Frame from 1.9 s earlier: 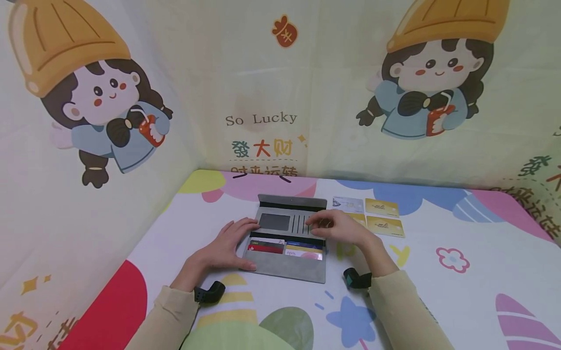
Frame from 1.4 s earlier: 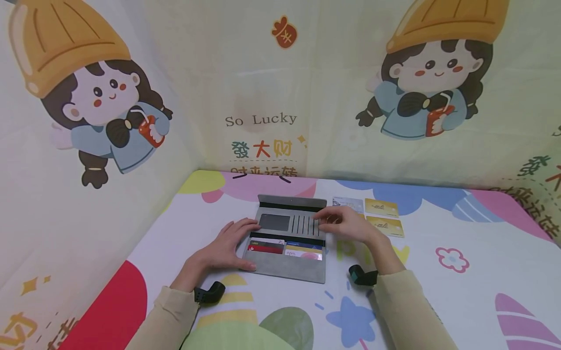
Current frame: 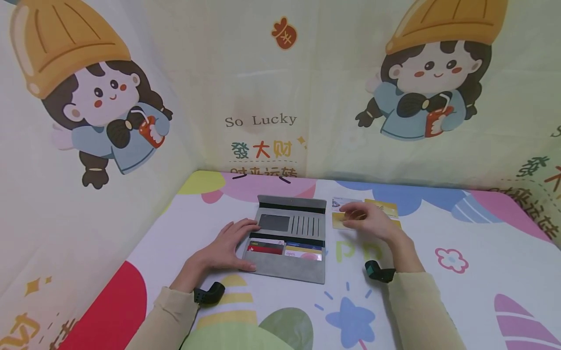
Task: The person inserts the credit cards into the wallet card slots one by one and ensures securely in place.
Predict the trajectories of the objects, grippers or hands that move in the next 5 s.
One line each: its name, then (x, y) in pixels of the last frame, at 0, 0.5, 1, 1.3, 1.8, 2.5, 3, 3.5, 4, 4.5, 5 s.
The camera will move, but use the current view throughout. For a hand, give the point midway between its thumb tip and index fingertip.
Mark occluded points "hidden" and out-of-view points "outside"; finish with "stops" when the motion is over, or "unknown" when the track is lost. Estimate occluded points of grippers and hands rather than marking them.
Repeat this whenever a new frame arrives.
right hand: (342, 218) (351, 217) (356, 220) (357, 222) (355, 223) (354, 222) (352, 219) (351, 221) (350, 224) (352, 221) (352, 219)

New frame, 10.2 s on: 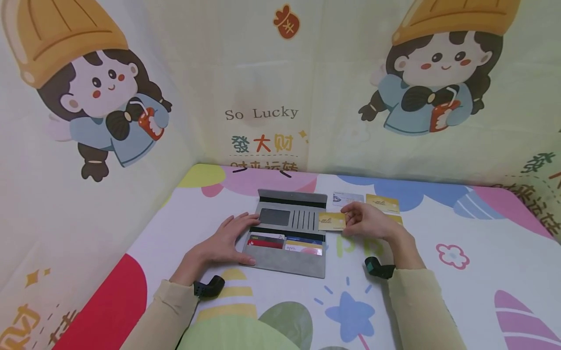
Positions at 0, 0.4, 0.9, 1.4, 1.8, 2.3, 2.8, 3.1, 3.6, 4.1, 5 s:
right hand: (343, 224) (338, 225) (331, 225) (326, 224) (325, 225) (323, 225) (322, 225) (322, 225) (321, 225) (321, 224) (334, 216)

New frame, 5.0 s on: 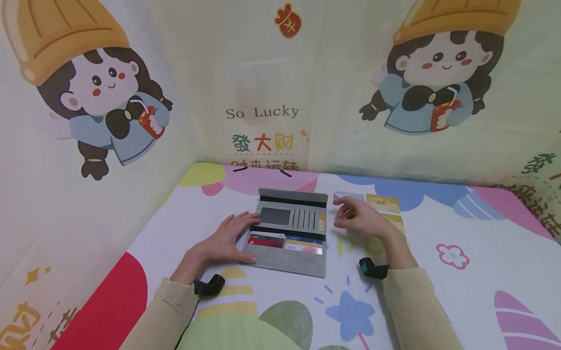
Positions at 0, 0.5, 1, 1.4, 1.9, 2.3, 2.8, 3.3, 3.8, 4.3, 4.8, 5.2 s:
right hand: (334, 216) (349, 213) (362, 212) (377, 212) (392, 213) (399, 217) (399, 223) (396, 226) (397, 225) (394, 223) (394, 219) (394, 219)

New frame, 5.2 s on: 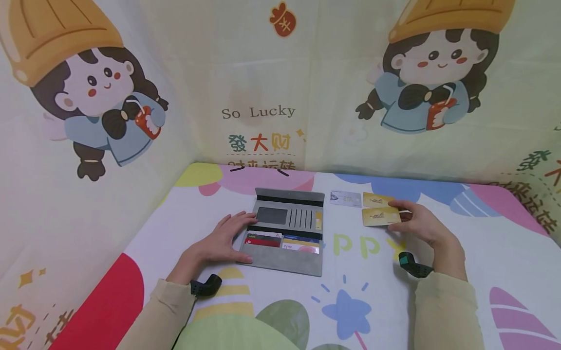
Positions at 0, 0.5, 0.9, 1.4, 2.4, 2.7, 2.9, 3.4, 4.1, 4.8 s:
gold credit card: (381, 217) (375, 212) (364, 212) (353, 213) (334, 215) (328, 217) stops
right hand: (390, 216) (384, 213) (374, 213) (361, 214) (342, 216) (336, 218) (335, 219) (334, 219) (333, 221) (340, 223)

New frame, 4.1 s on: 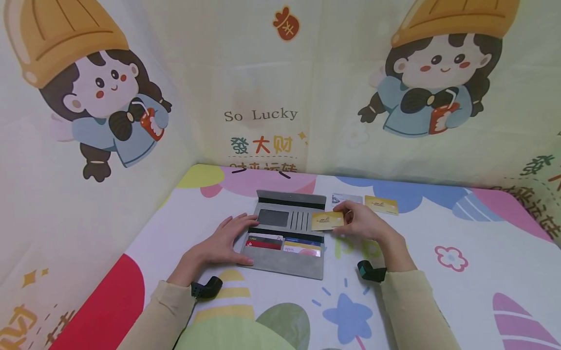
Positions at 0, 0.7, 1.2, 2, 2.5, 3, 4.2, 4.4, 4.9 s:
gold credit card: (328, 221) (328, 222) (325, 223) (322, 223) (320, 222) stops
right hand: (335, 224) (342, 226) (337, 227) (330, 227) (325, 226) (321, 226) (317, 225) stops

